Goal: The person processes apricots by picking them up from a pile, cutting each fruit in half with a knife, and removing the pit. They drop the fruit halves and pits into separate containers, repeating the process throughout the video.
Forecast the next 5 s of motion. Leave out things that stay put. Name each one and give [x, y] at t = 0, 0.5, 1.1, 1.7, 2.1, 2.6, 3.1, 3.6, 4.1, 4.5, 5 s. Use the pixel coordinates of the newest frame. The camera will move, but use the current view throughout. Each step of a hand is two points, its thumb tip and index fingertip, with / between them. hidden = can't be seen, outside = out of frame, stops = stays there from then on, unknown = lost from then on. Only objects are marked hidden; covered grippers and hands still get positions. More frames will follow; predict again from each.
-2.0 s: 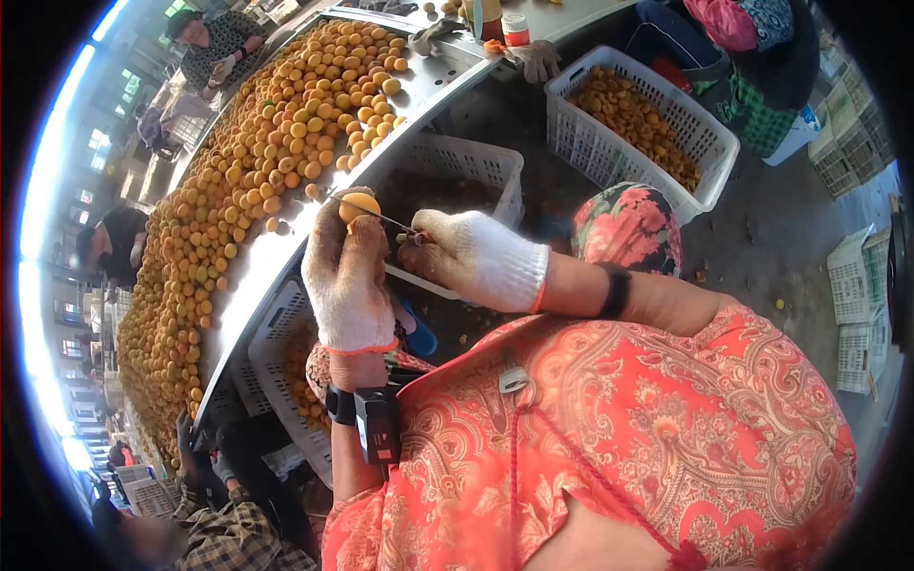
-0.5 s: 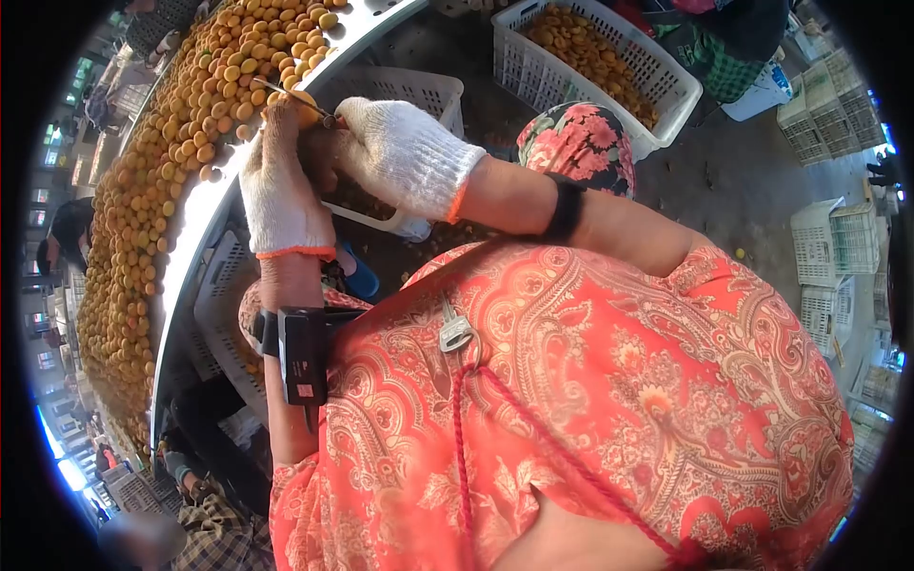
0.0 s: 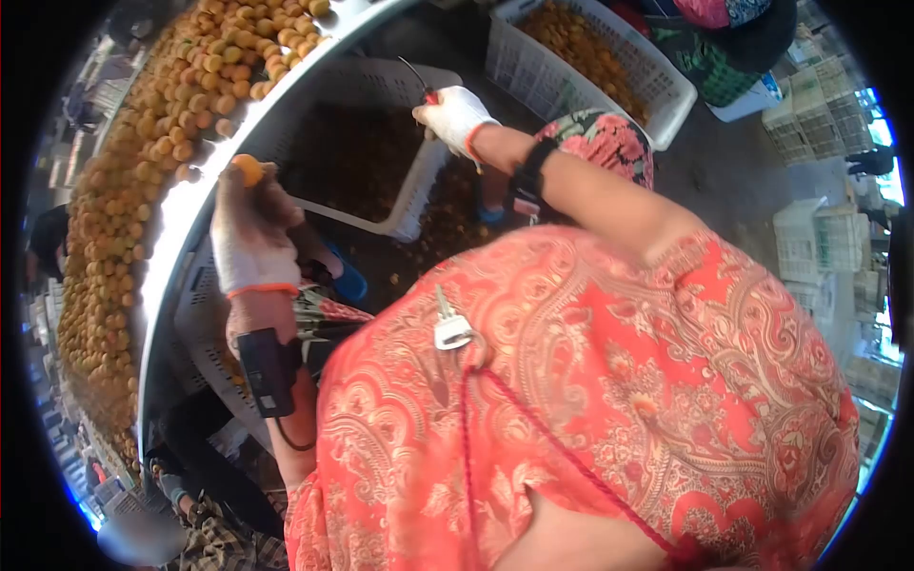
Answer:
red-handled pitting knife: [428, 94] [450, 117] [409, 111] [257, 110] [261, 107] [259, 101] [270, 131] [282, 143] [318, 82] [347, 181] [329, 200]
orange apricot: [249, 171] [259, 187] [253, 161] [276, 178] [310, 170] [289, 194] [286, 185] [305, 196] [335, 181] [251, 194] [244, 198]
left hand: [231, 171]/[265, 167] [239, 189]/[271, 191] [247, 167]/[264, 155] [274, 189]/[307, 176] [306, 180]/[336, 171] [263, 171]/[347, 175] [269, 155]/[342, 130] [292, 164]/[365, 122] [350, 173]/[360, 137] [245, 205]/[250, 166] [237, 206]/[226, 183]
right hand: [415, 116]/[426, 123] [437, 124]/[440, 131] [425, 189]/[428, 201] [259, 147]/[268, 164] [245, 141]/[289, 156] [236, 140]/[302, 143] [266, 168]/[309, 144] [274, 170]/[317, 158] [301, 116]/[337, 112] [354, 228]/[376, 209] [336, 245]/[366, 216]

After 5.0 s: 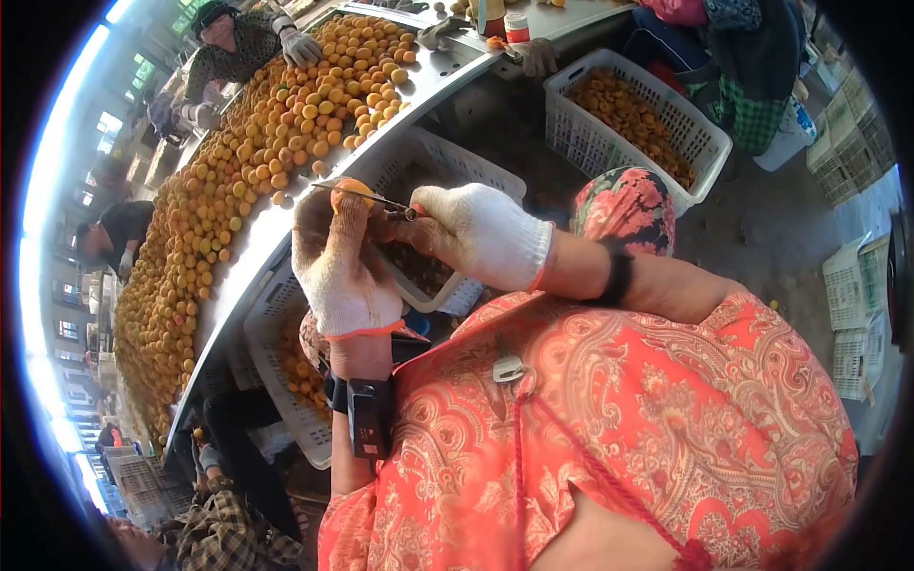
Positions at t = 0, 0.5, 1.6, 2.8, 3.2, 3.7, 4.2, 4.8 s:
red-handled pitting knife: [401, 211] [407, 208] [306, 218] [358, 153] [366, 157] [370, 144] [367, 164] [396, 201]
orange apricot: [351, 197] [368, 184] [347, 273] [366, 221] [368, 219] [378, 209] [375, 214] [343, 206]
left hand: [348, 199]/[341, 188] [332, 185]/[374, 166] [361, 282]/[326, 251] [367, 217]/[390, 215] [371, 194]/[409, 207] [377, 185]/[427, 205] [372, 188]/[412, 219] [341, 220]/[339, 186]
right hand: [402, 236]/[424, 228] [403, 230]/[422, 211] [298, 234]/[327, 242] [353, 187]/[371, 187] [363, 182]/[387, 174] [362, 184]/[384, 167] [366, 189]/[383, 172] [404, 230]/[411, 209]

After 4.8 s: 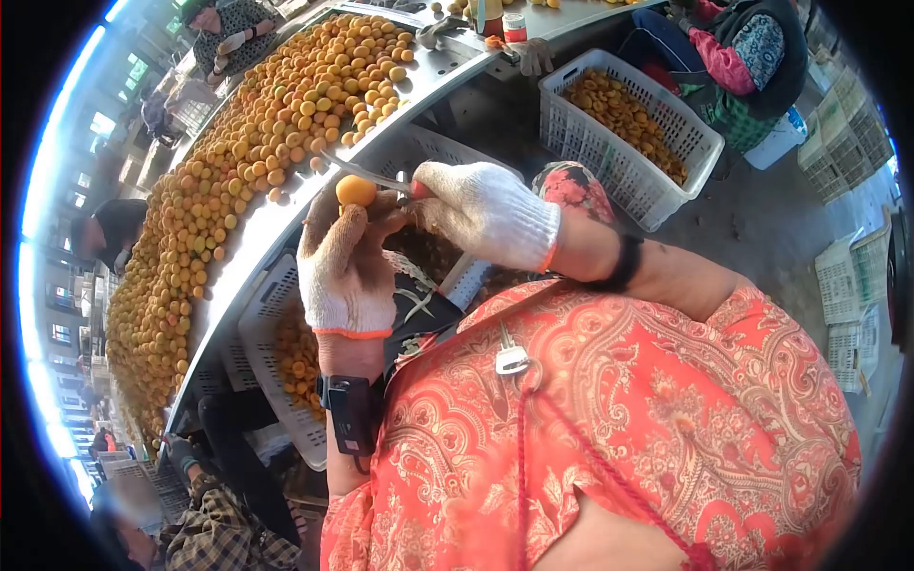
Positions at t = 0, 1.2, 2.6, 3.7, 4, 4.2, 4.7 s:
red-handled pitting knife: [407, 188] [408, 210] [541, 23] [470, 102] [432, 123] [416, 145] [425, 135]
orange apricot: [356, 191] [346, 195] [419, 179] [430, 191] hidden hidden hidden
left hand: [355, 204]/[351, 172] [343, 200]/[342, 181] [403, 187]/[426, 174] [439, 189]/[444, 180] [447, 205]/[458, 193] [439, 199]/[445, 189] [449, 202]/[454, 191]
right hand: [416, 216]/[421, 197] [401, 234]/[427, 237] [453, 38]/[464, 92] [382, 124]/[417, 150] [373, 147]/[393, 159] [373, 160]/[394, 166] [384, 146]/[401, 159]

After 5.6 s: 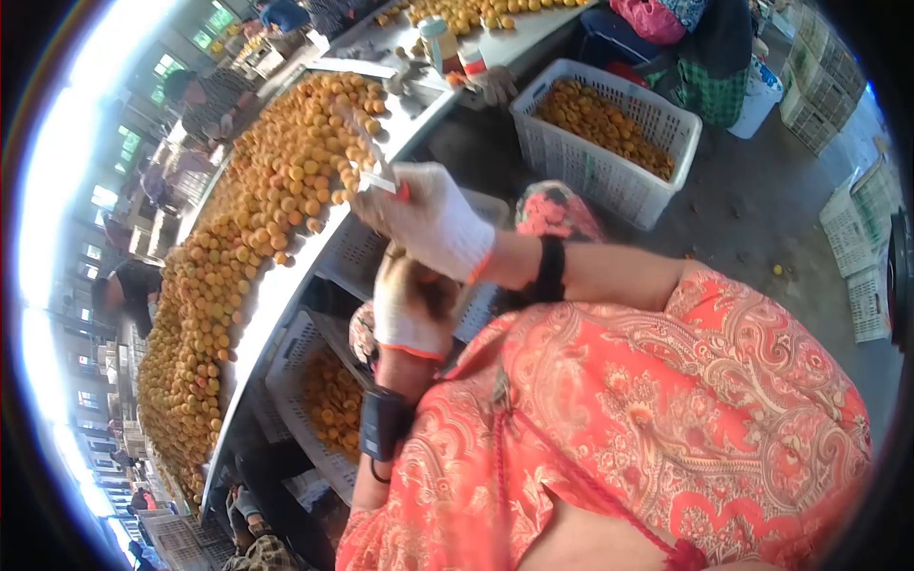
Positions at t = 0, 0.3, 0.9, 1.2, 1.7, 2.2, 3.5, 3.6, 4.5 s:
red-handled pitting knife: [386, 181] [414, 128] [378, 215] [376, 240] [368, 242] [370, 205] [367, 177] [375, 159] [442, 119]
orange apricot: [398, 253] [391, 253] [381, 286] [378, 279] [376, 277] [380, 283] [394, 278] [392, 281] hidden
left hand: [420, 248]/[419, 242] [384, 242]/[397, 241] [327, 256]/[375, 235] [334, 254]/[364, 239] [366, 260]/[382, 279] [371, 271]/[380, 259] [432, 304]/[426, 292] [424, 288]/[415, 289] [395, 214]/[396, 237]
right hand: [356, 199]/[362, 215] [380, 157]/[408, 174] [357, 229]/[365, 227] [375, 268]/[382, 259] [367, 269]/[382, 261] [356, 242]/[377, 230] [315, 201]/[346, 233] [331, 183]/[367, 226] [416, 125]/[442, 151]

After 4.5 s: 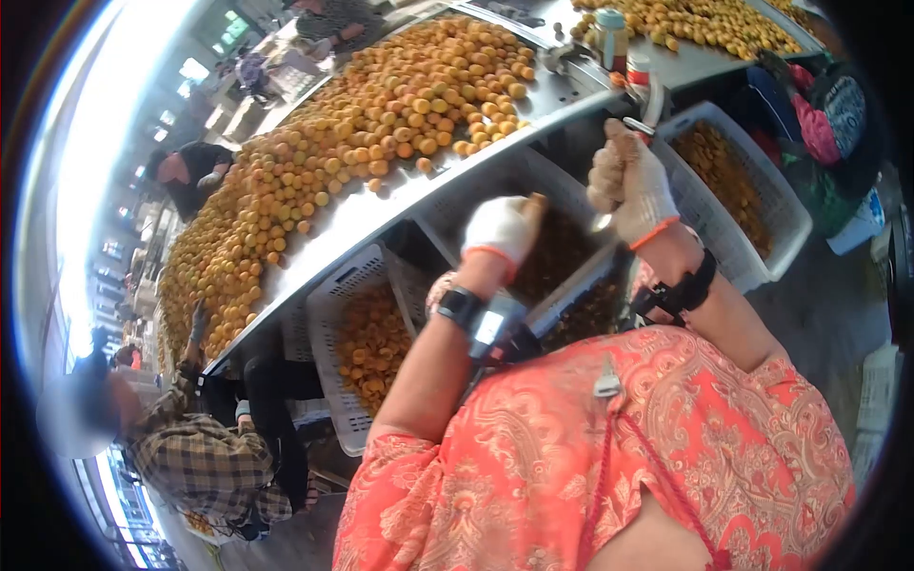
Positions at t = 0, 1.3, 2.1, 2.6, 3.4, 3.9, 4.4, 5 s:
red-handled pitting knife: [640, 128] [593, 189] [527, 198] [531, 215] [536, 209] [545, 197] [549, 193] [543, 201]
yellow-orange apricot: hidden hidden [471, 172] [478, 185] [509, 179] [519, 169] [533, 166] [529, 181]
left hand: [542, 196]/[529, 218] [461, 152]/[463, 142] [479, 180]/[474, 159] [483, 192]/[477, 168] [484, 175]/[518, 169] [522, 181]/[537, 170] [515, 159]/[541, 159] [508, 171]/[530, 176]
right hand: [610, 120]/[628, 160] [586, 198]/[590, 210] [526, 218]/[537, 211] [525, 240]/[541, 235] [533, 231]/[545, 220] [539, 221]/[555, 212] [543, 212]/[557, 207] [544, 224]/[552, 209]

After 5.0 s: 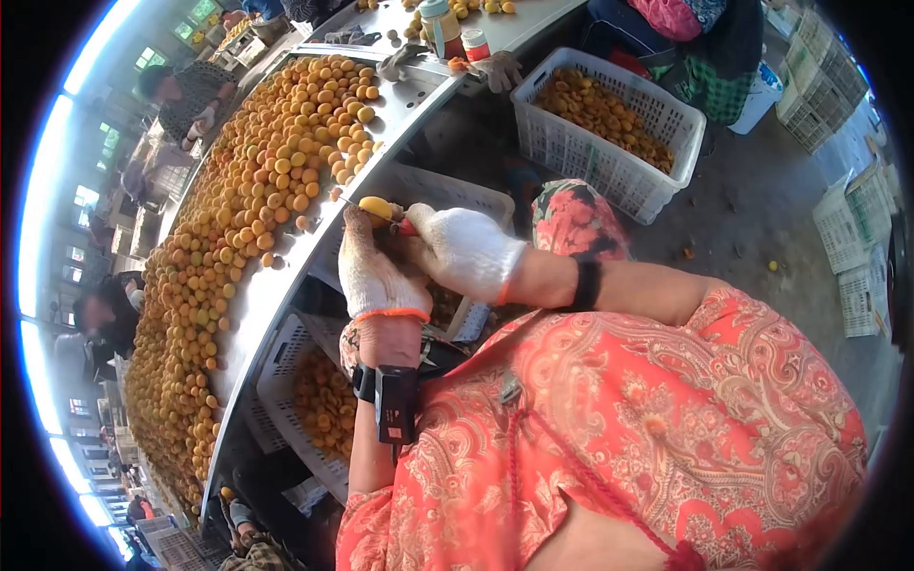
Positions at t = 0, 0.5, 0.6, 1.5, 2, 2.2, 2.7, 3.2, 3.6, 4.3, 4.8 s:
red-handled pitting knife: [397, 224] [399, 242] [403, 192] [359, 201] [342, 206] [346, 208] [339, 280] [344, 263] [375, 146] [413, 116] [430, 143]
yellow-orange apricot: [376, 211] [367, 225] [376, 221] [381, 247] [384, 265] [381, 268] [373, 274] [366, 279] [391, 290] [420, 274] [426, 269]
left hand: [351, 211]/[375, 206] [340, 224]/[368, 216] [344, 224]/[374, 213] [378, 249]/[397, 251] [341, 262]/[387, 255] [343, 257]/[388, 252] [342, 268]/[394, 235] [335, 270]/[388, 259] [363, 274]/[393, 274] [431, 280]/[420, 282] [437, 279]/[452, 254]
right hand: [404, 247]/[411, 227] [400, 258]/[411, 241] [398, 210]/[403, 202] [354, 228]/[377, 225] [337, 240]/[354, 235] [341, 237]/[359, 231] [346, 295]/[362, 269] [355, 285]/[367, 261] [317, 212]/[360, 225] [339, 162]/[365, 209] [344, 168]/[374, 198]

